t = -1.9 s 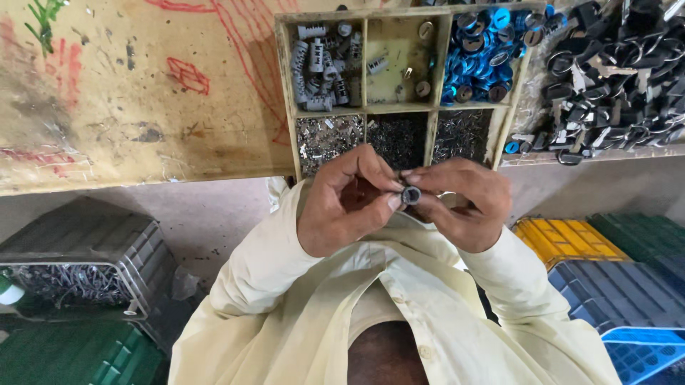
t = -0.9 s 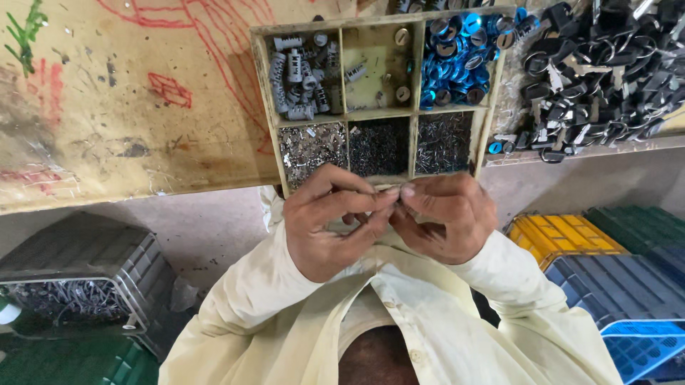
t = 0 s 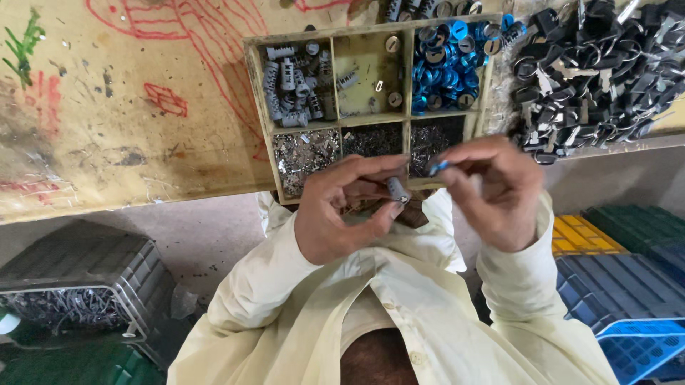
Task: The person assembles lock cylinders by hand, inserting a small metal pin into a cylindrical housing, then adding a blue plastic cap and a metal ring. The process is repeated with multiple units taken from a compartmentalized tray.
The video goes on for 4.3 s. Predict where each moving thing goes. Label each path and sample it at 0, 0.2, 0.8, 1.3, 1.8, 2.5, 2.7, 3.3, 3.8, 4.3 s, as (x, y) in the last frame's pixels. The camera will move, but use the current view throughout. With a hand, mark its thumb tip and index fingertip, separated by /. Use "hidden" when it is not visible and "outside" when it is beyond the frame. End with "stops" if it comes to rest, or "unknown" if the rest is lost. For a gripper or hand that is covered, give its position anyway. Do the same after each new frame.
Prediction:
grey lock cylinder: (397, 190) (395, 200) (393, 231) (378, 216) (381, 195) (487, 106) (521, 76) (515, 75) stops
blue cylinder cap: (439, 168) (410, 191) (396, 234) (389, 219) (394, 196) (444, 151) (460, 137) (514, 88) stops
black-headed keys on a ring: hidden hidden hidden (577, 49) (419, 180) (538, 83) (522, 100) (516, 102) stops
left hand: (388, 214)/(398, 166) (390, 209)/(409, 186) (389, 254)/(399, 230) (385, 228)/(394, 206) (387, 207)/(398, 188) (327, 196)/(313, 182) (321, 184)/(315, 180) (317, 214)/(328, 194) (354, 192)/(356, 179) (371, 189)/(381, 173)
right hand: (441, 167)/(447, 153) (424, 197)/(430, 180) (412, 233)/(417, 215) (577, 74)/(599, 49) (436, 201)/(441, 197) (525, 119)/(530, 119) (515, 115)/(512, 115) (366, 174)/(364, 164) (391, 176)/(395, 164) (409, 187)/(405, 186)

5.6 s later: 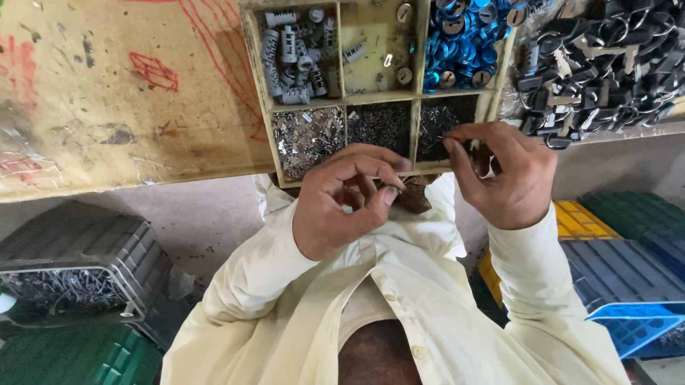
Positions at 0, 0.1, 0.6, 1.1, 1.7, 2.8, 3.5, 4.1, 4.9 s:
grey lock cylinder: hidden hidden hidden hidden hidden (384, 182) (388, 172) (378, 180) (404, 184)
blue cylinder cap: hidden hidden hidden hidden hidden hidden hidden (431, 88) (409, 187)
left hand: (388, 198)/(395, 187) (394, 197)/(396, 186) (402, 175)/(420, 168) (367, 187)/(373, 179) (285, 183)/(290, 171) (370, 196)/(353, 182) (380, 188)/(377, 164) (378, 208)/(381, 181) (398, 196)/(409, 169)
right hand: (453, 140)/(461, 134) (456, 143)/(464, 137) (420, 183)/(437, 176) (388, 183)/(390, 179) (296, 150)/(269, 144) (395, 180)/(398, 168) (398, 171)/(404, 159) (449, 87)/(446, 87) (425, 189)/(429, 177)

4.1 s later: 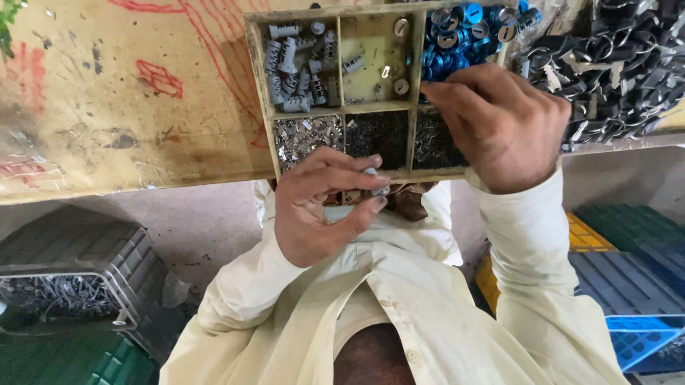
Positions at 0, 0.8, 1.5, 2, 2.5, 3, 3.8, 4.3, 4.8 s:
grey lock cylinder: (521, 67) (521, 67) (521, 67) (365, 180) (361, 149) (359, 8) hidden hidden hidden
blue cylinder cap: (519, 80) (519, 80) (519, 80) (386, 178) (368, 157) (379, 7) hidden hidden hidden
black-headed keys on a ring: (520, 94) (520, 94) (527, 108) (424, 180) (381, 181) (415, 7) hidden hidden hidden
grey lock cylinder: (376, 182) (401, 186) (403, 204) (397, 192) (376, 206) hidden hidden hidden hidden
blue cylinder cap: (426, 94) (406, 189) (415, 208) (408, 193) hidden hidden hidden hidden hidden
left hand: (376, 209)/(379, 183) (396, 197)/(405, 171) (408, 224)/(417, 194) (396, 207)/(404, 189) (366, 198)/(376, 189) (324, 208)/(298, 189) (338, 206)/(320, 199) (351, 183)/(358, 166) (375, 182)/(383, 159)
right hand: (443, 94)/(440, 94) (421, 192)/(425, 180) (526, 123)/(546, 107) (467, 184)/(475, 174) (392, 195)/(404, 181) (405, 123)/(439, 76) (388, 163)/(391, 152) (402, 161)/(405, 151) (410, 169)/(406, 168)

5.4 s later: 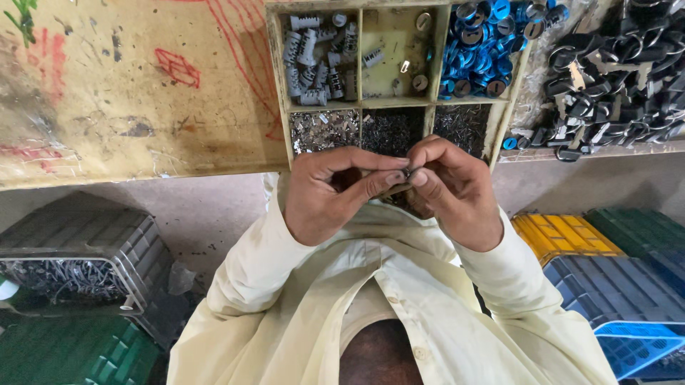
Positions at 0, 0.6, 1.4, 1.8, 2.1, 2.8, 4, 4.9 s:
grey lock cylinder: hidden hidden hidden hidden hidden hidden (385, 187) (422, 204)
left hand: (389, 177)/(398, 164) (392, 176)/(391, 161) (427, 180)/(446, 174) (419, 167)/(437, 169) (414, 164)/(434, 163) (365, 199)/(365, 184) (369, 195)/(359, 182) (406, 223)/(408, 201)
right hand: (416, 174)/(416, 168) (451, 144)/(462, 139) (454, 181)/(476, 173) (438, 173)/(460, 172) (428, 170)/(448, 172) (388, 199)/(382, 190) (397, 188)/(394, 169) (409, 213)/(431, 202)

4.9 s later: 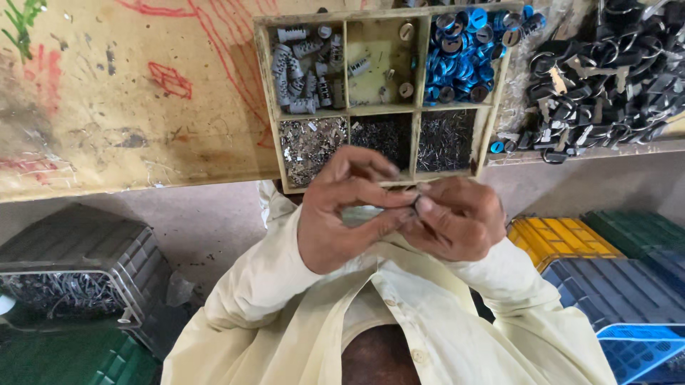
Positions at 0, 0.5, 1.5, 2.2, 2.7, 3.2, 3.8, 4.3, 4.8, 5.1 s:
grey lock cylinder: (413, 201) (405, 187) (399, 192) (398, 193) (413, 193) (403, 211) (465, 153) (532, 89) stops
blue cylinder cap: hidden hidden (406, 195) (411, 196) (423, 196) (408, 203) (464, 152) (523, 98) stops
black-headed keys on a ring: hidden hidden hidden (574, 110) (438, 170) (406, 183) (515, 119) (510, 108) stops
left hand: (398, 220)/(399, 199) (398, 214)/(411, 191) (397, 206)/(403, 180) (400, 207)/(412, 182) (411, 200)/(425, 187) (396, 207)/(406, 200) (322, 166)/(313, 161) (324, 179)/(311, 162) (324, 188)/(320, 175) (350, 173)/(353, 161)
right hand: (402, 211)/(422, 199) (483, 99)/(468, 93) (425, 201)/(426, 180) (548, 111)/(586, 99) (448, 186)/(478, 175) (408, 216)/(433, 188) (486, 118)/(491, 113) (381, 159)/(378, 153) (384, 164)/(381, 158) (394, 178)/(397, 168)

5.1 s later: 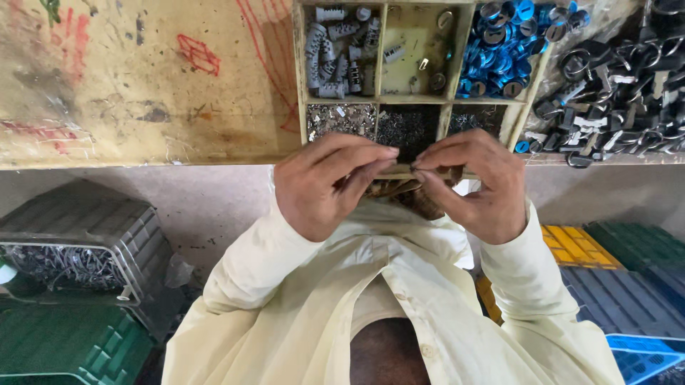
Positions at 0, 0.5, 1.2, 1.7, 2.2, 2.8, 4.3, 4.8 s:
left hand: (380, 162)/(385, 149) (402, 183)/(413, 163) (397, 188)/(398, 168) (400, 180)/(404, 166) (421, 170)/(433, 174) (399, 177)/(408, 172) (393, 184)/(384, 173) (394, 190)/(379, 177)
right hand: (420, 171)/(426, 161) (431, 182)/(434, 172) (431, 160)/(440, 152) (473, 150)/(481, 146) (441, 175)/(455, 176) (414, 175)/(427, 178) (422, 176)/(430, 156) (418, 179)/(418, 162)

